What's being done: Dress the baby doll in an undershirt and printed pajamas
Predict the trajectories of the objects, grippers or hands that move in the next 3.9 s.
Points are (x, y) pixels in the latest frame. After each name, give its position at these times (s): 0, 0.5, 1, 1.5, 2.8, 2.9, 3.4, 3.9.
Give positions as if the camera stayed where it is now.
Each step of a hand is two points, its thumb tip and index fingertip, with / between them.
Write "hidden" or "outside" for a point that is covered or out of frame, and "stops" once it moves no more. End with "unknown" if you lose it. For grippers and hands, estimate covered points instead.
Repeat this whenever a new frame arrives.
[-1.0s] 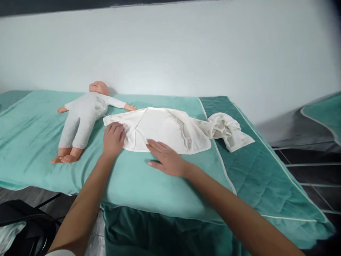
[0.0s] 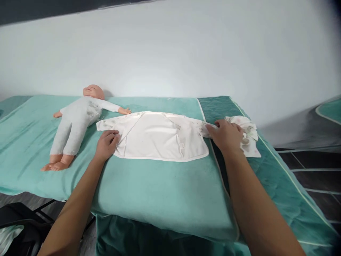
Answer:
baby doll with white cloth body: (79, 118) (79, 118) (79, 118) (79, 118) (111, 115) (130, 122) (159, 132) (162, 128)
printed long-sleeved baby top: (156, 137) (157, 137) (155, 136) (147, 139) (152, 137) (152, 137) (152, 137) (154, 139)
left hand: (118, 135)/(117, 143) (118, 135)/(118, 141) (118, 135)/(118, 140) (109, 140)/(112, 145) (97, 116)/(104, 117) (119, 122)/(123, 121) (148, 134)/(149, 135) (137, 132)/(140, 130)
right hand: (209, 126)/(213, 125) (202, 120)/(198, 114) (166, 136)/(166, 126) (168, 139)/(168, 130) (119, 87)/(126, 82) (136, 89)/(145, 83) (163, 102)/(169, 96) (124, 123)/(127, 119)

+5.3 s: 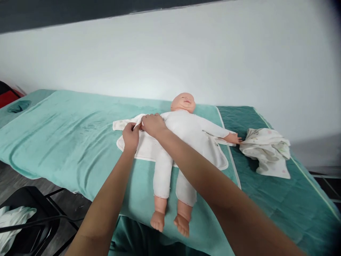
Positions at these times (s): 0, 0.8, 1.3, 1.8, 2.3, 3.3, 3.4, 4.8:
baby doll with white cloth body: (181, 135) (180, 137) (176, 136) (170, 135) (172, 135) (173, 135) (173, 135) (160, 134)
printed long-sleeved baby top: (165, 144) (163, 142) (169, 142) (179, 142) (184, 141) (184, 140) (181, 138) (185, 136)
left hand: (138, 125)/(139, 126) (139, 125)/(135, 122) (144, 124)/(143, 124) (163, 110)/(162, 112) (166, 131)/(167, 133) (166, 142)/(168, 142) (169, 123)/(170, 118) (185, 118)/(191, 118)
right hand: (142, 124)/(145, 122) (202, 123)/(203, 123) (194, 122)/(198, 116) (183, 125)/(189, 116) (184, 125)/(189, 116) (184, 125)/(188, 116) (184, 124)/(188, 116) (235, 120)/(228, 124)

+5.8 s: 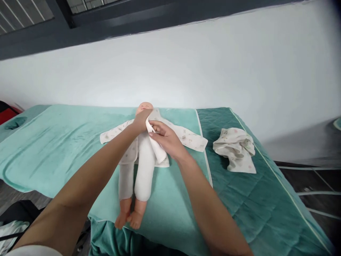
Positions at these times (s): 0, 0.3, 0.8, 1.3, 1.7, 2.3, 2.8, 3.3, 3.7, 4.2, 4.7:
printed long-sleeved baby top: (148, 139) (141, 140) (142, 140) (143, 138) (140, 140) (145, 138) (144, 140) (147, 140) stops
left hand: (156, 119)/(156, 117) (157, 122)/(156, 116) (152, 128)/(161, 118) (141, 118)/(143, 113) (120, 151)/(123, 148) (126, 161)/(127, 157) (119, 167)/(120, 165) (120, 146)/(116, 134) (115, 139)/(105, 130) (113, 137)/(102, 129) (110, 145)/(109, 137)
right hand: (149, 132)/(147, 123) (142, 140)/(136, 131) (144, 149)/(139, 143) (138, 150)/(135, 152) (148, 142)/(149, 146) (160, 165)/(158, 162) (168, 169)/(167, 167) (184, 147)/(185, 144) (198, 133)/(196, 127) (190, 137)/(193, 131) (175, 141)/(175, 140)

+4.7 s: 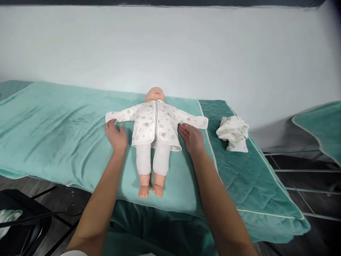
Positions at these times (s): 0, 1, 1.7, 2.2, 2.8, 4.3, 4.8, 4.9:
baby doll with white cloth body: (155, 127) (164, 120) (162, 124) stops
printed long-sleeved baby top: (156, 123) (165, 116) (164, 118) (163, 117) (163, 117) (162, 113) (162, 116) (164, 117)
printed baby pajama pants: (233, 132) (233, 132) (233, 132) (233, 132) (229, 148) (163, 148) (143, 136) (144, 136)
left hand: (120, 128)/(117, 120) (148, 113)/(150, 113) (116, 112)/(120, 106) (111, 115)/(105, 111) (143, 153)/(144, 144) (156, 138)/(160, 127) (129, 129)/(127, 119) (129, 130)/(130, 117)

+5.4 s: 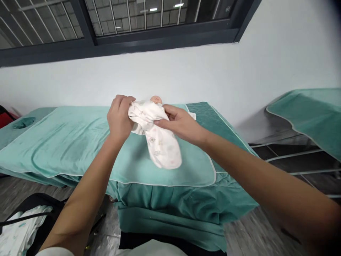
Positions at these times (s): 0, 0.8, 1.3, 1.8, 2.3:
printed baby pajama pants: (157, 132) (149, 131) (153, 136) (155, 135) (151, 140)
left hand: (133, 109)/(135, 103) (149, 115)/(141, 103) (142, 113)/(138, 105) (153, 121)/(152, 117) (145, 104)/(148, 115)
right hand: (154, 121)/(153, 118) (149, 109)/(155, 105) (161, 112)/(169, 117) (160, 108)/(171, 109) (154, 120)/(159, 127)

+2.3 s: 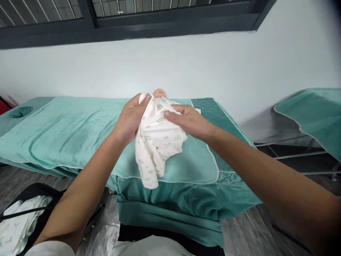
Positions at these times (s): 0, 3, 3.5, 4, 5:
printed baby pajama pants: (158, 135) (162, 157) (163, 162) (166, 150) (164, 133)
left hand: (153, 92)/(155, 106) (171, 138)/(165, 143) (174, 148)/(172, 149) (176, 141)/(176, 136) (165, 118)/(160, 116)
right hand: (163, 111)/(166, 121) (169, 149)/(165, 149) unknown

